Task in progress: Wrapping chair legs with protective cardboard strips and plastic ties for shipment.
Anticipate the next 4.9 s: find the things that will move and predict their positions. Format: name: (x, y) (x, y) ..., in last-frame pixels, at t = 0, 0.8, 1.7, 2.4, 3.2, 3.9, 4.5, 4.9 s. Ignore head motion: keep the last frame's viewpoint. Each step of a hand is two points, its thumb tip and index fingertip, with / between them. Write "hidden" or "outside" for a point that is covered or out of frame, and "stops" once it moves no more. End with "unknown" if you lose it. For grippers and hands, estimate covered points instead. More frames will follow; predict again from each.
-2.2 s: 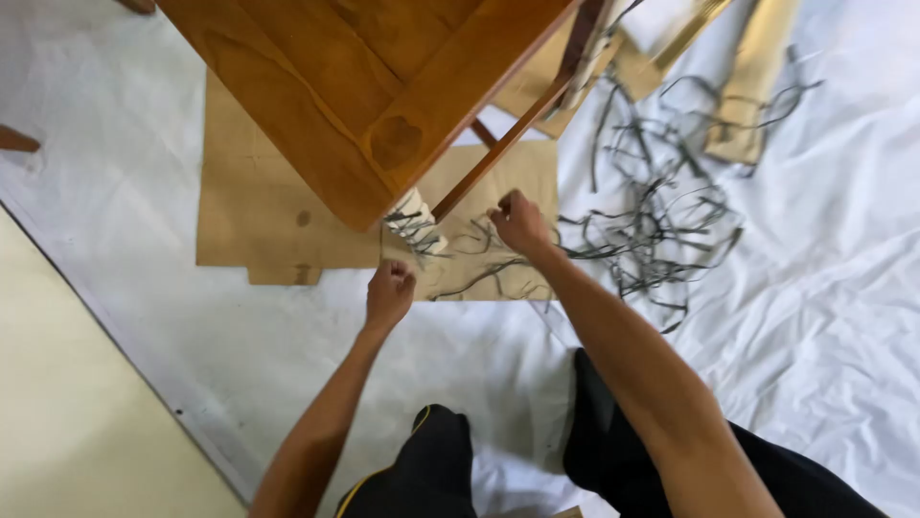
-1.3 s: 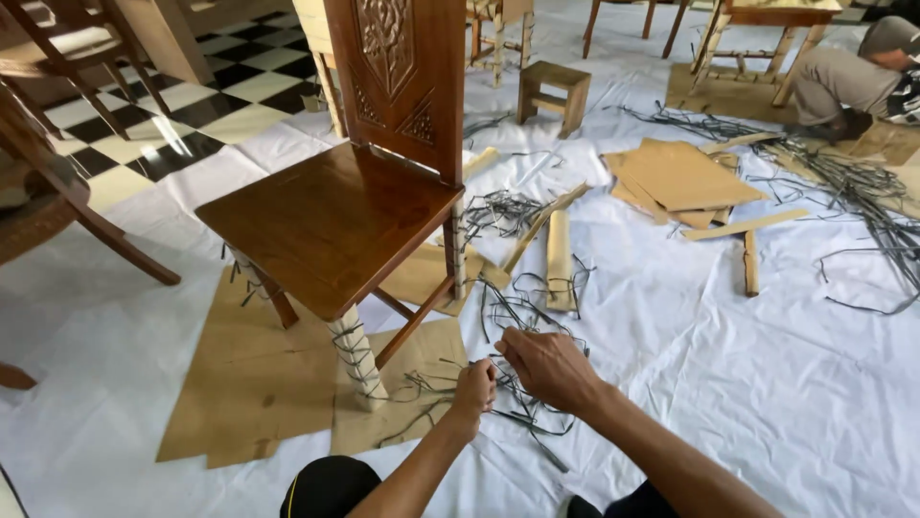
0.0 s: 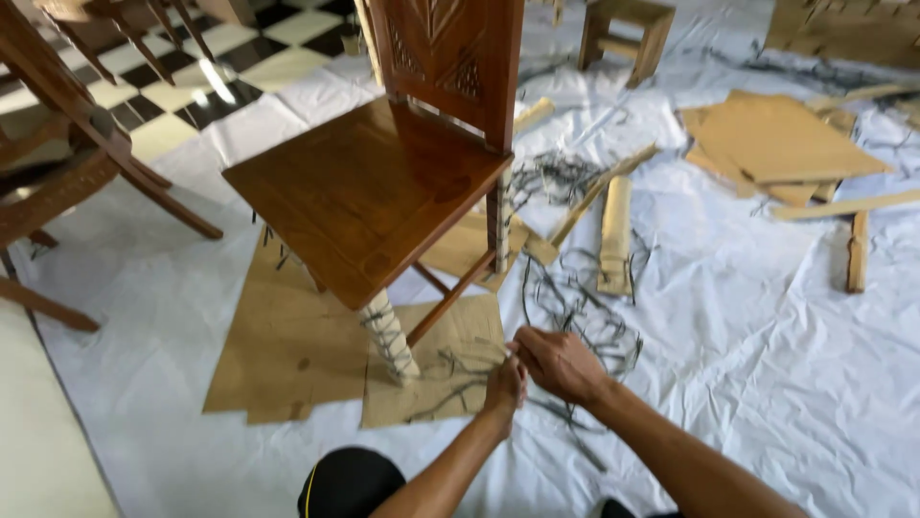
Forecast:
bundle of dark plastic ties: (592, 331) (592, 331) (592, 331) (592, 331) (592, 331) (565, 324) (563, 304) (574, 306)
left hand: (515, 354)/(520, 374) (513, 353)/(521, 375) (510, 349)/(516, 370) (513, 347)/(517, 368) (505, 340)/(511, 362) (514, 335)/(520, 359) (510, 334)/(516, 360) (502, 325)/(511, 350)
right hand: (512, 349)/(526, 350) (516, 324)/(535, 331) (541, 347)/(556, 351) (522, 343)/(535, 345) (589, 339)/(598, 333) (552, 307)/(592, 299) (538, 313)/(559, 296) (568, 287)/(574, 290)

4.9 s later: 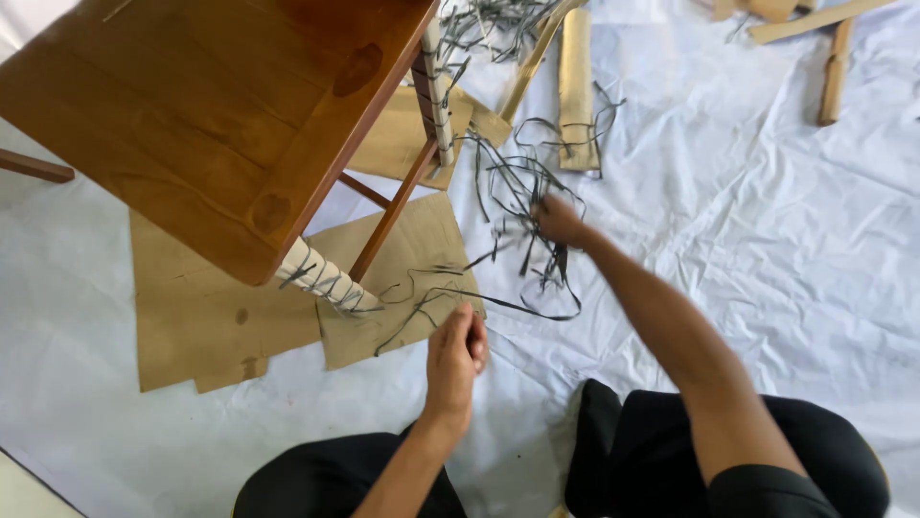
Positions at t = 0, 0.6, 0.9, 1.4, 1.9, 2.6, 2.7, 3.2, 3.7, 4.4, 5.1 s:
bundle of dark plastic ties: (543, 230) (626, 316) (611, 457) (577, 396) (475, 332) (624, 317) (653, 316) (741, 238) (706, 257) (694, 244) (667, 277)
small tangle of dark plastic ties: hidden hidden (508, 205) (508, 205) (508, 205) (508, 205) (508, 205) (508, 205) (514, 209) (609, 106) (666, 271)
left hand: (464, 306)/(479, 338) (594, 483)/(551, 427) outside/(580, 328) (618, 415)/(603, 399) (484, 303)/(491, 319) (622, 358)/(614, 335) (649, 349)/(648, 322) (546, 258)/(553, 230) (509, 196)/(515, 186) (593, 115)/(587, 113) (641, 309)/(640, 304)
right hand: (535, 208)/(542, 210) (616, 289)/(623, 278) (565, 409)/(565, 385) (566, 356)/(579, 354) (584, 321)/(594, 305) (590, 333)/(578, 321) (624, 310)/(604, 314) (720, 235)/(709, 242) (692, 249)/(681, 258) (671, 247)/(658, 254) (653, 291)/(642, 293)

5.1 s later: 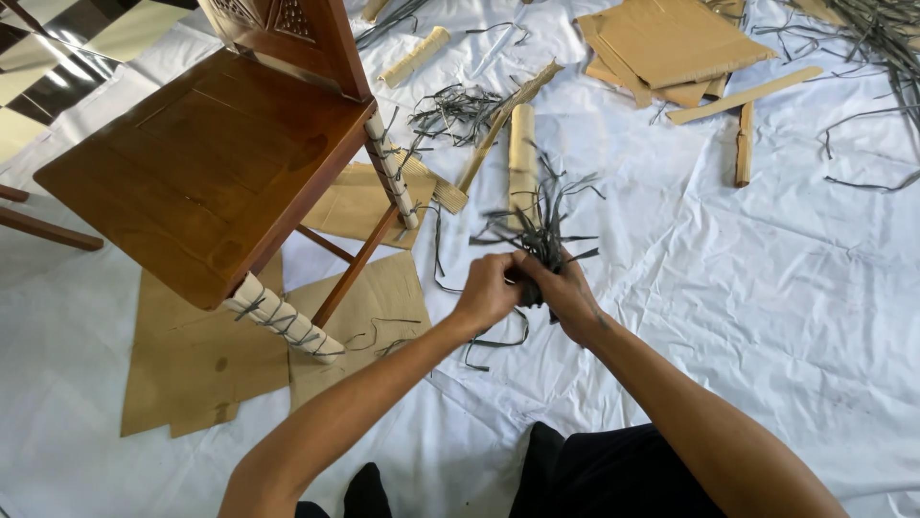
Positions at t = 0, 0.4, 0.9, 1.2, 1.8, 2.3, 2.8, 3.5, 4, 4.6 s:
bundle of dark plastic ties: (540, 248) (574, 240) (566, 233) (557, 236) (552, 241) (531, 261) (547, 251) (551, 254) (536, 252) (534, 254)
short dark plastic tie: (468, 231) (468, 231) (468, 231) (467, 217) (448, 173) (448, 229) hidden hidden hidden hidden
long dark plastic tie: (517, 341) (517, 341) (517, 341) (517, 341) (517, 341) (517, 341) (504, 322) (485, 265) stops
left hand: (527, 280)/(527, 276) (516, 274)/(524, 270) (478, 320)/(474, 310) (484, 310)/(476, 294) (483, 260)/(481, 256) (527, 301)/(526, 283) (397, 342)/(390, 334) (401, 311)/(392, 300) (415, 340)/(397, 319) (453, 329)/(451, 320)
right hand: (521, 256)/(520, 262) (557, 238)/(555, 251) (554, 238)/(554, 240) (547, 244)/(546, 242) (544, 247)/(544, 248) (523, 272)/(521, 274) (537, 259)/(540, 264) (539, 259)/(542, 266) (533, 258)/(535, 257) (539, 265)/(538, 257)

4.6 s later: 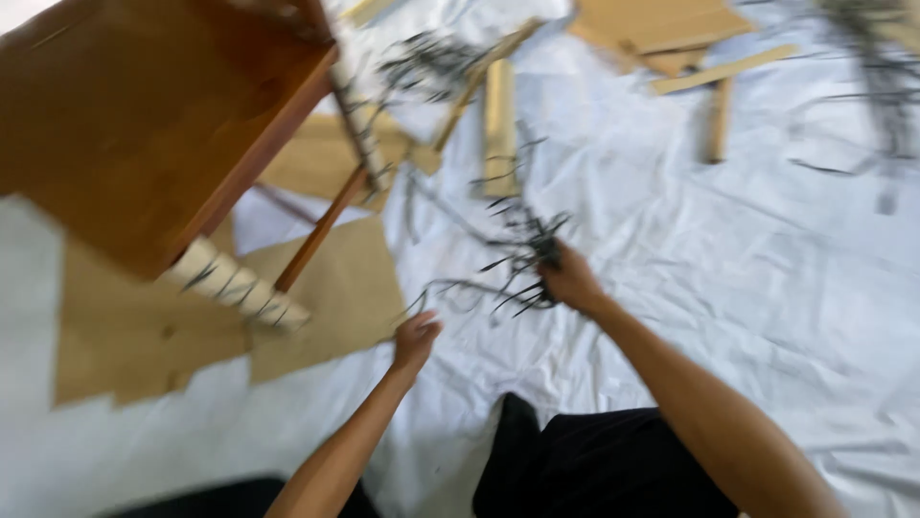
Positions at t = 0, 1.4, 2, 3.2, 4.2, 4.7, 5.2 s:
bundle of dark plastic ties: (538, 252) (566, 228) (564, 238) (544, 262) (563, 222) (549, 247) (545, 268)
narrow notched cardboard strip: (459, 109) (459, 109) (459, 109) (459, 109) (459, 109) (459, 109) (431, 21)
left hand: (440, 325)/(437, 314) (426, 333)/(411, 320) (441, 360)/(426, 344) (251, 349)/(252, 334) (354, 325)/(350, 306) (429, 200)/(428, 186) (438, 150)/(441, 140)
right hand: (542, 264)/(541, 255) (555, 238)/(556, 240) (556, 250)/(558, 251) (550, 277)/(548, 277) (560, 238)/(568, 233) (557, 263)/(562, 247) (548, 276)/(555, 265)

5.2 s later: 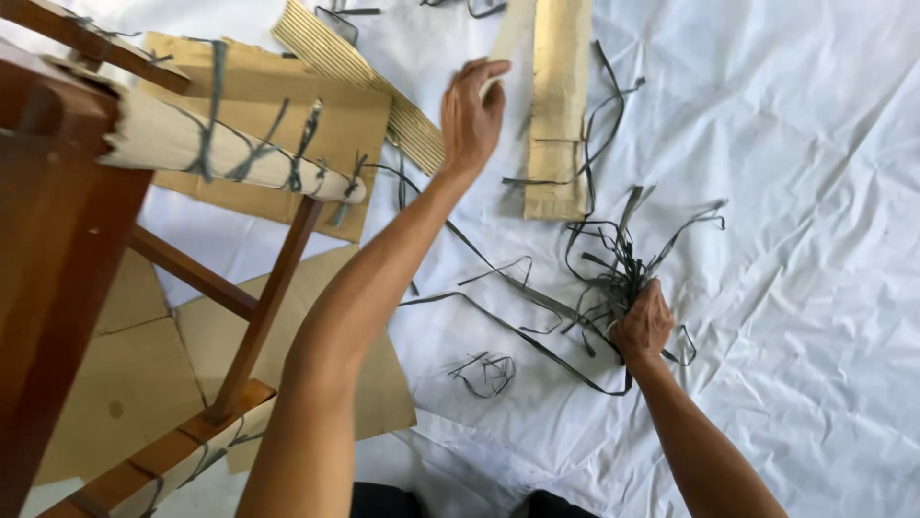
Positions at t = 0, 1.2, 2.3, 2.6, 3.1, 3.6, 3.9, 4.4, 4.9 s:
bundle of dark plastic ties: (625, 285) (446, 206) (321, 273) (309, 263) (462, 149) (469, 229) stops
narrow notched cardboard strip: (506, 40) (331, 329) (259, 355) (221, 390) (247, 372) (220, 362) (225, 291) (241, 292) (266, 267)
left hand: (497, 87)/(504, 69) (442, 332)/(451, 315) (291, 341)/(299, 340) (255, 336)/(259, 327) (232, 340)/(240, 332) (225, 337)/(238, 327) (282, 318)/(290, 316) (265, 289)/(238, 282) (262, 285)/(242, 269)
right hand: (626, 300)/(642, 291) (467, 228)/(468, 206) (361, 263)/(340, 249) (355, 249)/(341, 227) (507, 174)/(492, 124) (354, 224)/(343, 209) (323, 191)/(315, 187) (330, 192)/(331, 188) (317, 179)/(308, 166)

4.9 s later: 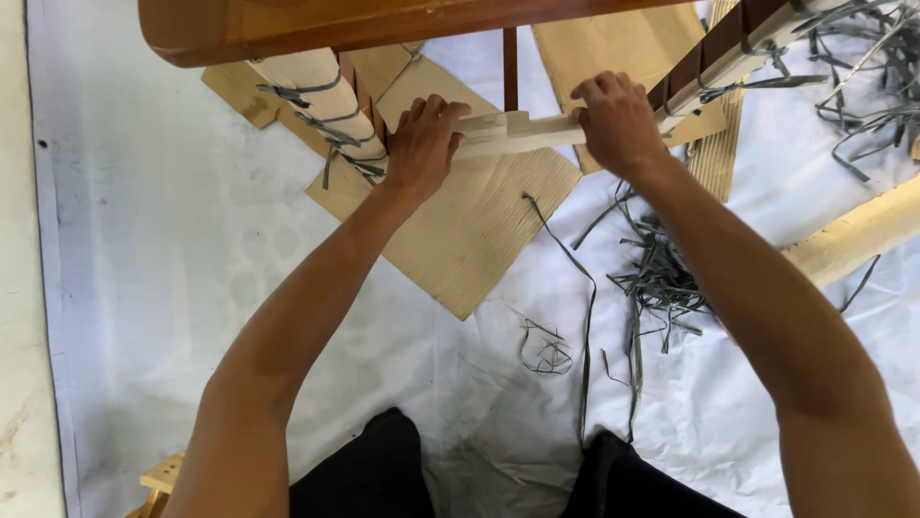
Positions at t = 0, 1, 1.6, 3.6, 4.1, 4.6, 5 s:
bundle of dark plastic ties: (664, 270) (664, 270) (594, 301) (578, 300) stops
narrow notched cardboard strip: (510, 132) (511, 149) (525, 116) stops
single dark plastic tie: (601, 217) (601, 217) (601, 217) (601, 217) (601, 217) (576, 183) (504, 202)
left hand: (459, 137)/(464, 112) (441, 182)/(443, 121) (460, 248)/(478, 199) unknown
right hand: (575, 112)/(578, 97) (655, 226)/(704, 197) (594, 268)/(590, 262) (804, 187)/(826, 183) (582, 237)/(598, 223) (575, 197)/(587, 193) (524, 200)/(523, 206)

